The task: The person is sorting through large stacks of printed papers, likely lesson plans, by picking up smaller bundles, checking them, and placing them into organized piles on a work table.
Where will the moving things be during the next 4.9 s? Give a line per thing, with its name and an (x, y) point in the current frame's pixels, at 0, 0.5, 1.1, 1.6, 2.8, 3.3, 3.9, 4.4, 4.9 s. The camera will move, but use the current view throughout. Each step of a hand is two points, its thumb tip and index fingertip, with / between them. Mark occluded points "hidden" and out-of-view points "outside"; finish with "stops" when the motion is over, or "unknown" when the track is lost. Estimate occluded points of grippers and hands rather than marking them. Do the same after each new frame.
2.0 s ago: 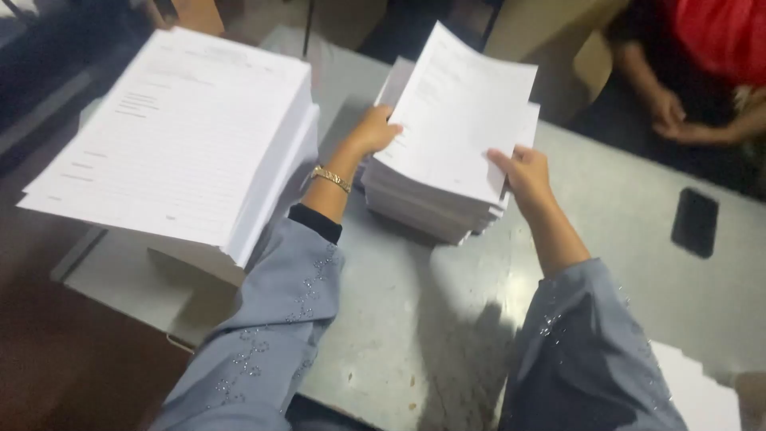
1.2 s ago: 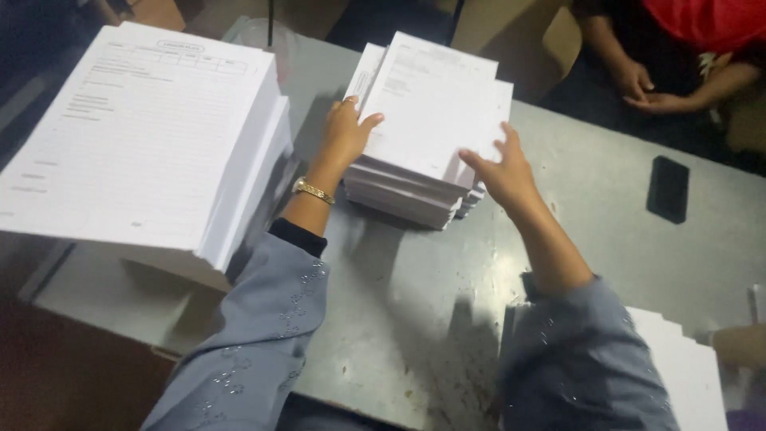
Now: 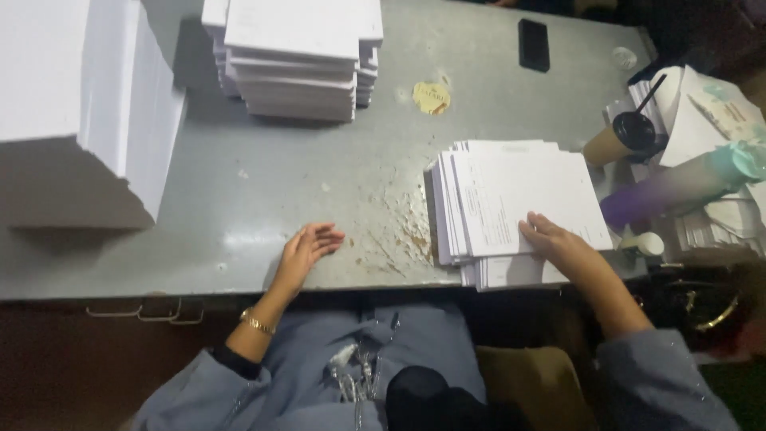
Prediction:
bundle of printed white sheets: (529, 201) (412, 262) (358, 245) (367, 256) (362, 257) (361, 254) (366, 259) stops
left hand: (309, 226)/(332, 225) (328, 245)/(358, 234) (322, 244)/(328, 221) (330, 237)/(330, 244) (325, 238)/(303, 236) (325, 235)/(310, 235) (327, 244)/(316, 243) (329, 239)/(293, 222) (330, 241)/(323, 229)
right hand: (537, 259)/(520, 228) (364, 268)/(365, 259) (499, 223)/(506, 199) (406, 262)/(403, 241) (357, 249)/(354, 238) (489, 224)/(493, 221) (466, 246)/(463, 224) (507, 237)/(501, 226) (337, 258)/(337, 260)

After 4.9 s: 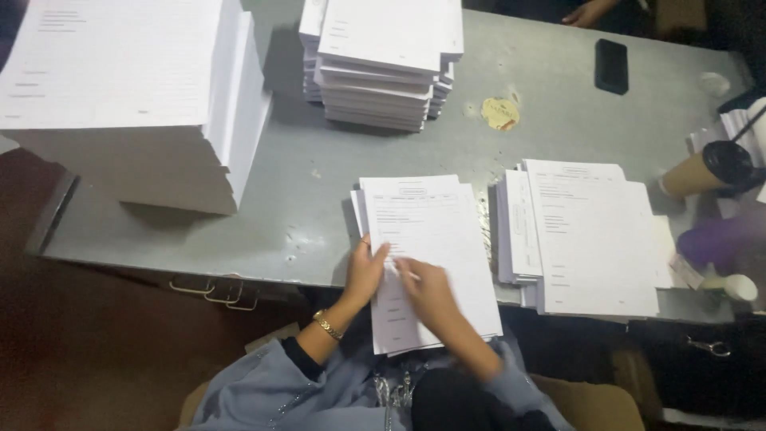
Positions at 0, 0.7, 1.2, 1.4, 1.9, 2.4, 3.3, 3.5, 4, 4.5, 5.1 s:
bundle of printed white sheets: (425, 263) (413, 287) (424, 252) (429, 203) (421, 228) (422, 232) (417, 234) (411, 246) (410, 248) (419, 233) (420, 234)
left hand: (389, 243)/(383, 231) (363, 317)/(313, 302) (351, 284)/(340, 276) (353, 246)/(335, 240) (355, 254)/(333, 226) (363, 247)/(345, 238) (361, 242)/(345, 230) (362, 244)/(347, 232) (360, 243)/(347, 232) (364, 242)/(339, 240) (361, 244)/(335, 240)
right hand: (397, 260)/(394, 262) (458, 329)/(463, 311) (478, 276)/(484, 274) (487, 245)/(494, 243) (464, 251)/(492, 200) (466, 240)/(496, 210) (471, 247)/(536, 215) (453, 259)/(486, 202) (471, 253)/(503, 207) (526, 244)/(513, 205) (481, 243)/(511, 214)

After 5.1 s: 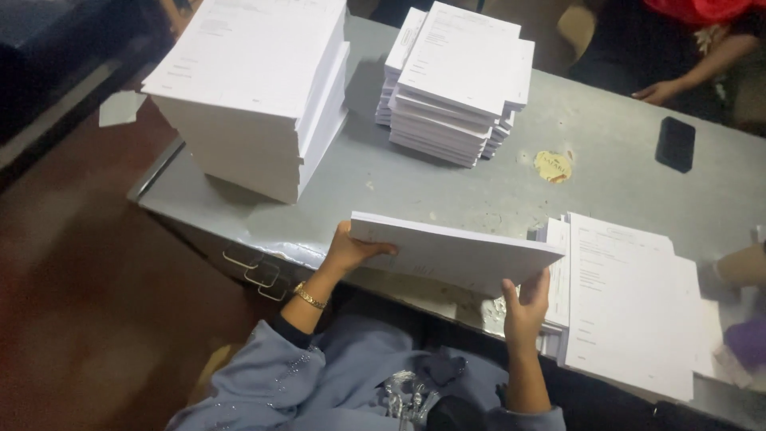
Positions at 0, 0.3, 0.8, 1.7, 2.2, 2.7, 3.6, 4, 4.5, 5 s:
bundle of printed white sheets: (455, 253) (453, 253) (453, 256) (448, 254) (521, 112) (485, 26) (474, 61) stops
bundle of printed white sheets: (627, 302) (627, 302) (627, 302) (627, 302) (627, 302) (627, 302) (627, 302) (631, 298) (645, 306) (633, 300)
left hand: (398, 254)/(374, 245) (399, 250)/(376, 245) (402, 244)/(381, 246) (375, 253)/(366, 247) (418, 119)/(410, 93) (423, 21)/(410, 13) (440, 175)/(440, 141) (464, 259)/(468, 242) (435, 258)/(445, 246) (399, 233)/(431, 235)
right hand: (511, 280)/(546, 259) (497, 289)/(522, 264) (490, 283)/(516, 265) (483, 302)/(486, 302) (562, 183)/(572, 176) (523, 70)/(530, 65) (606, 309)/(629, 292) (558, 321)/(600, 317) (598, 326)/(602, 326) (599, 364)/(592, 330)

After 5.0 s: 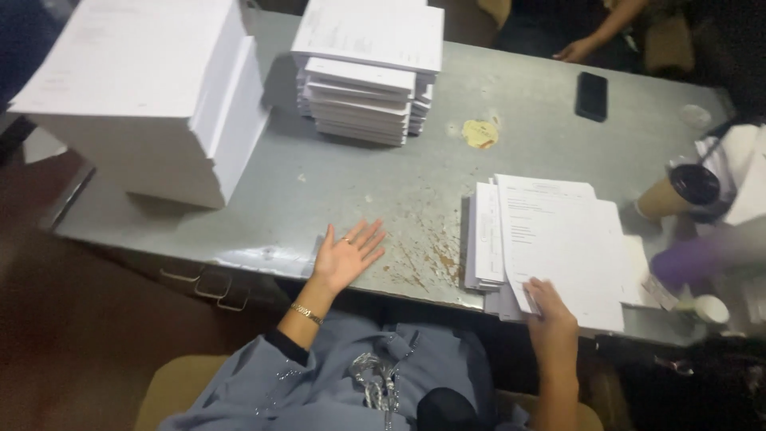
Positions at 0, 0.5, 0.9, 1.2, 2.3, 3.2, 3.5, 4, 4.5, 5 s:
bundle of printed white sheets: (558, 249) (560, 242) (407, 259) (406, 260) (410, 259) (406, 260) (408, 262) (414, 253) (408, 252) (410, 261)
left hand: (332, 222)/(367, 219) (325, 215)/(368, 225) (379, 236)/(375, 232) (370, 244)/(350, 212) (370, 237)/(364, 229) (372, 241)/(363, 231) (372, 244)/(354, 217) (371, 233)/(373, 231) (365, 242)/(366, 234) (355, 248)/(363, 253)
right hand: (537, 314)/(527, 284) (523, 268)/(518, 252) (384, 337)/(379, 309) (560, 300)/(554, 273) (508, 273)/(532, 263) (511, 288)/(516, 252) (561, 303)/(547, 279) (402, 242)/(406, 232) (509, 261)/(522, 260) (496, 267)/(520, 259)

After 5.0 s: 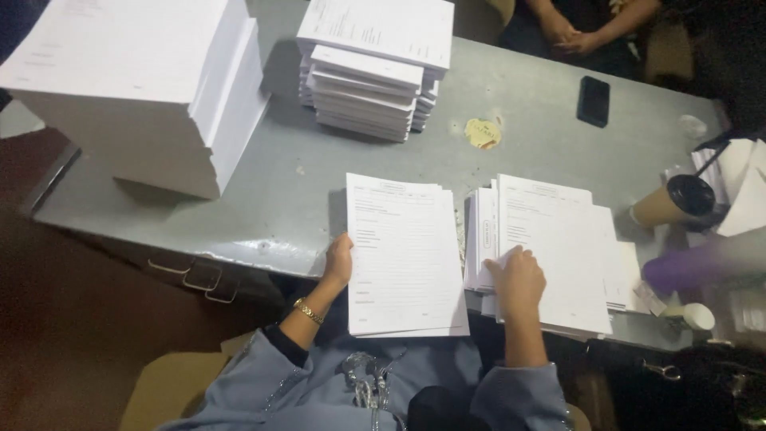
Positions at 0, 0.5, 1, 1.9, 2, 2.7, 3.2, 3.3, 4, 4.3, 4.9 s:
bundle of printed white sheets: (405, 255) (407, 253) (412, 256) (369, 287) (367, 284) (395, 244) (391, 225) (390, 225) (400, 230) (398, 225) (384, 232)
left hand: (350, 241)/(358, 246) (357, 238)/(361, 236) (361, 231)/(344, 214) (335, 311)/(327, 295) (319, 314)/(322, 301) (328, 256)/(320, 253) (334, 252)/(311, 211) (334, 251)/(315, 210) (341, 224)/(322, 222) (340, 224)/(325, 221) (332, 238)/(316, 209)
right hand: (491, 263)/(515, 256) (514, 269)/(527, 243) (429, 275)/(426, 268) (413, 322)/(418, 312) (408, 324)/(414, 310) (449, 284)/(456, 275) (427, 260)/(466, 221) (430, 264)/(461, 224) (436, 243)/(464, 228) (436, 251)/(453, 232) (430, 262)/(448, 240)

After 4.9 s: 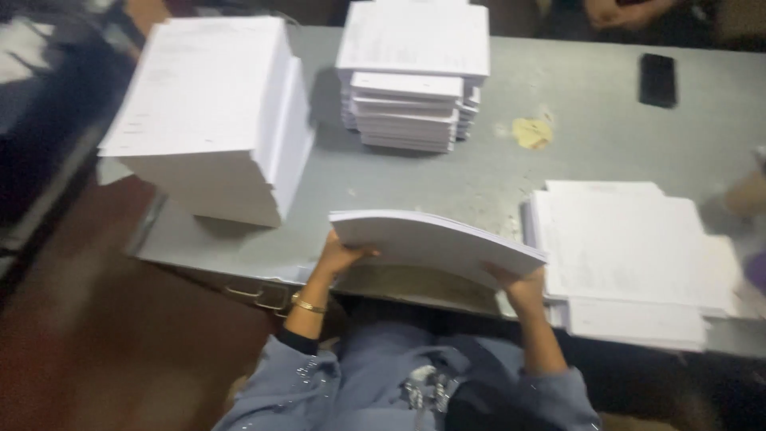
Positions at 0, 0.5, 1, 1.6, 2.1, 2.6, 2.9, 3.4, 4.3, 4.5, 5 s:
bundle of printed white sheets: (437, 244) (440, 246) (435, 244) (440, 248) (435, 246) (440, 245) (443, 251) (445, 256) (447, 242) (445, 245) (431, 273)
left hand: (386, 253)/(368, 226) (386, 249)/(368, 223) (386, 254)/(373, 229) (385, 252)/(367, 225) (386, 252)/(365, 223) (389, 247)/(365, 221) (385, 261)/(371, 230) (387, 261)/(375, 247) (392, 243)/(374, 250) (392, 242)/(375, 246) (369, 239)/(383, 255)
right hand: (487, 272)/(505, 248) (504, 255)/(561, 228) (457, 259)/(469, 217) (574, 287)/(565, 236) (490, 266)/(540, 228) (490, 264)/(506, 253) (487, 281)/(505, 257) (498, 274)/(508, 260) (489, 268)/(510, 255) (488, 270)/(509, 256) (476, 295)/(482, 280)

